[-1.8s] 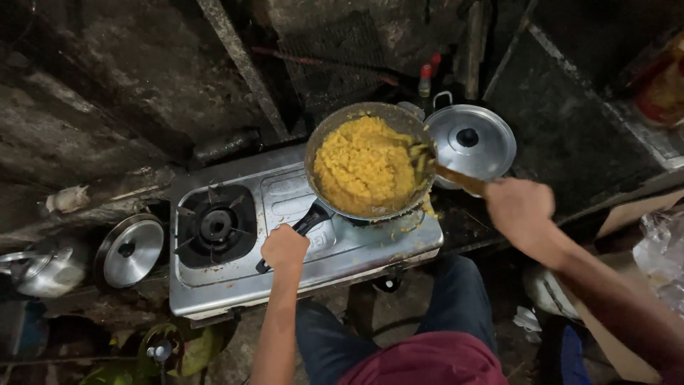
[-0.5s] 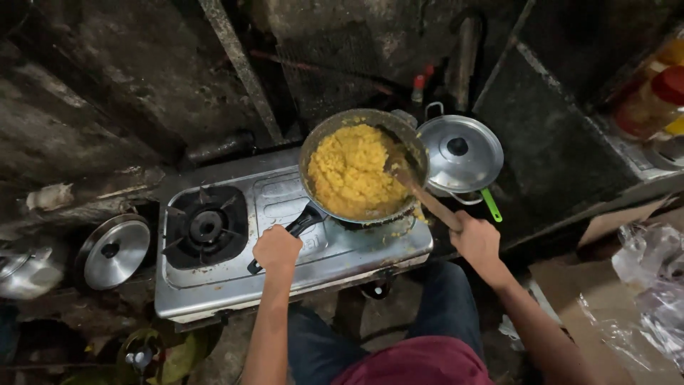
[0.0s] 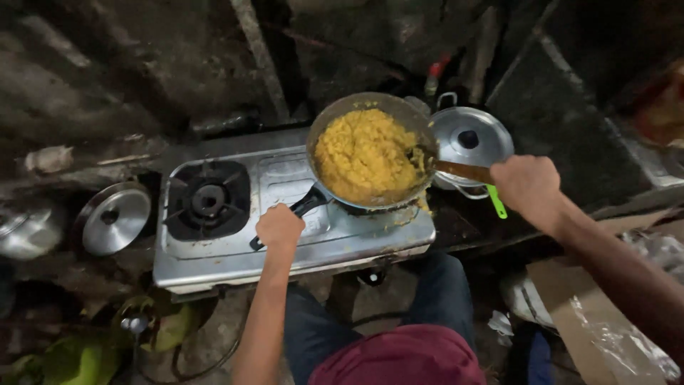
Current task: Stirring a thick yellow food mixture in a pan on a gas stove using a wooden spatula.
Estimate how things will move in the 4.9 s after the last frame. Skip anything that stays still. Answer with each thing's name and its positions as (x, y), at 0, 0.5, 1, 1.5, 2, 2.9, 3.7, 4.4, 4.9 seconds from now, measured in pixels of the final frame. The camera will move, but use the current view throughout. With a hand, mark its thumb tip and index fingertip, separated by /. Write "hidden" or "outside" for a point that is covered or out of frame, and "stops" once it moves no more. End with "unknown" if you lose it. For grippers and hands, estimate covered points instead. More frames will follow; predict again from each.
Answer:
wooden spatula: (466, 171) (396, 203) (391, 182) (399, 206) (374, 198) (465, 176) (454, 174) (431, 185) (451, 159)
right hand: (506, 180)/(506, 185) (417, 232)/(420, 226) (416, 242)/(411, 240) (421, 234)/(436, 227) (387, 227)/(398, 222) (514, 199)/(527, 193) (510, 190)/(500, 178) (464, 206)/(466, 193) (513, 190)/(520, 190)

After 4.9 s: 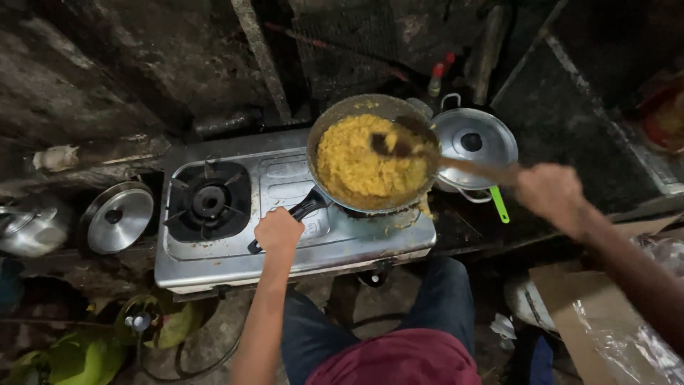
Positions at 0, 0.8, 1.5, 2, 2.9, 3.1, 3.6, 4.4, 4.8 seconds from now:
wooden spatula: (454, 164) (433, 190) (420, 165) (445, 156) (430, 191) (448, 141) (428, 176) (454, 189) (413, 202)
right hand: (516, 197)/(524, 197) (474, 217)/(470, 202) (451, 189)/(449, 179) (498, 175)/(497, 163) (483, 214)/(480, 212) (499, 175)/(496, 164) (463, 198)/(458, 181) (500, 216)/(508, 222) (442, 247)/(444, 225)

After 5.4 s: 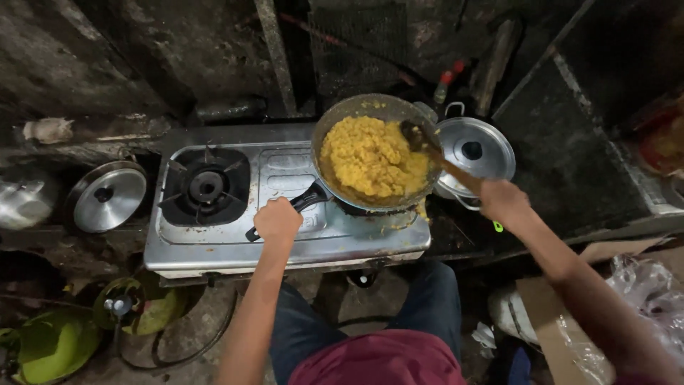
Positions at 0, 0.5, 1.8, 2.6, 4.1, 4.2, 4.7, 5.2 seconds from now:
wooden spatula: (449, 167) (420, 190) (407, 205) (452, 171) (434, 200) (417, 203) (405, 184) (441, 174)
right hand: (482, 201)/(487, 199) (443, 227)/(440, 209) (431, 237)/(432, 219) (488, 229)/(501, 217) (468, 233)/(472, 233) (443, 239)/(445, 238) (423, 237)/(417, 232) (480, 218)/(491, 212)

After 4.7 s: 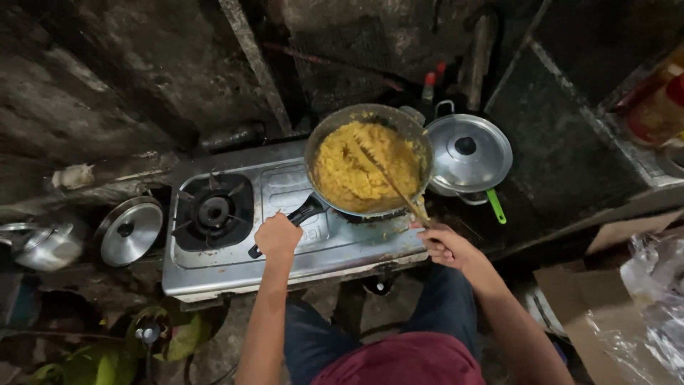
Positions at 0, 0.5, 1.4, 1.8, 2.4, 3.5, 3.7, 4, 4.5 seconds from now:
wooden spatula: (393, 185) (430, 171) (441, 156) (420, 196) (402, 190) (425, 200) (403, 205) (396, 194) (399, 190)
right hand: (416, 235)/(412, 230) (473, 209)/(484, 202) (485, 167)/(496, 175) (460, 219)/(470, 224) (423, 241)/(410, 235) (457, 215)/(477, 219) (431, 236)/(430, 233) (420, 242)/(411, 237) (418, 242)/(413, 243)

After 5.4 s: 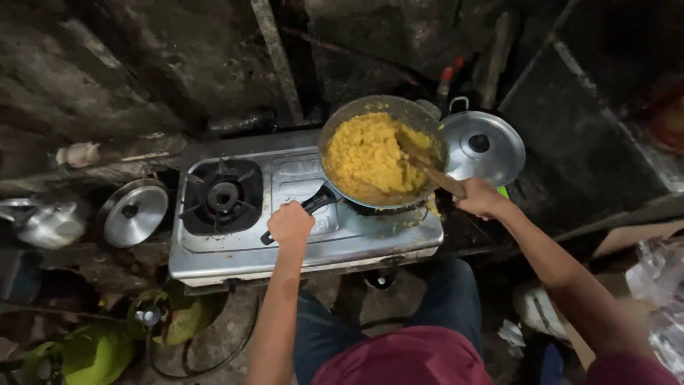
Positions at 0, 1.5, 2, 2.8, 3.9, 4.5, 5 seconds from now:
wooden spatula: (433, 173) (460, 152) (420, 197) (448, 154) (460, 165) (409, 202) (450, 159)
right hand: (457, 205)/(456, 200) (512, 172)/(514, 174) (454, 228)/(447, 209) (489, 185)/(492, 186) (503, 187)/(506, 189) (427, 238)/(430, 219) (497, 185)/(496, 181)

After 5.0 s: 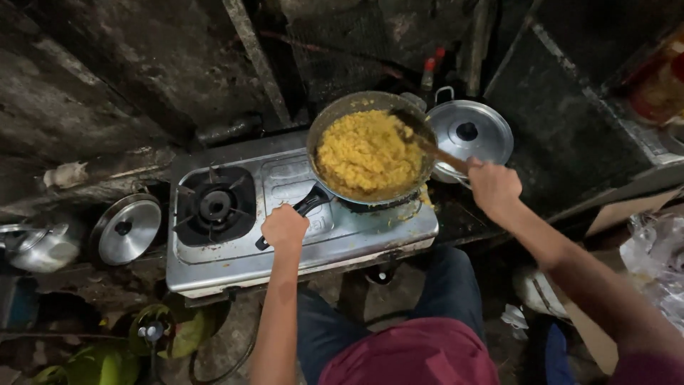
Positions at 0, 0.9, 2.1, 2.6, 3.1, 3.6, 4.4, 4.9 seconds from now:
wooden spatula: (436, 152) (440, 152) (403, 202) (393, 179) (416, 172) (418, 172) (442, 172) (466, 127)
right hand: (484, 174)/(483, 170) (493, 182)/(489, 170) (420, 235)/(420, 218) (403, 229)/(422, 233) (425, 227)/(431, 227) (448, 216)/(451, 211) (494, 204)/(494, 196) (527, 151)/(524, 143)

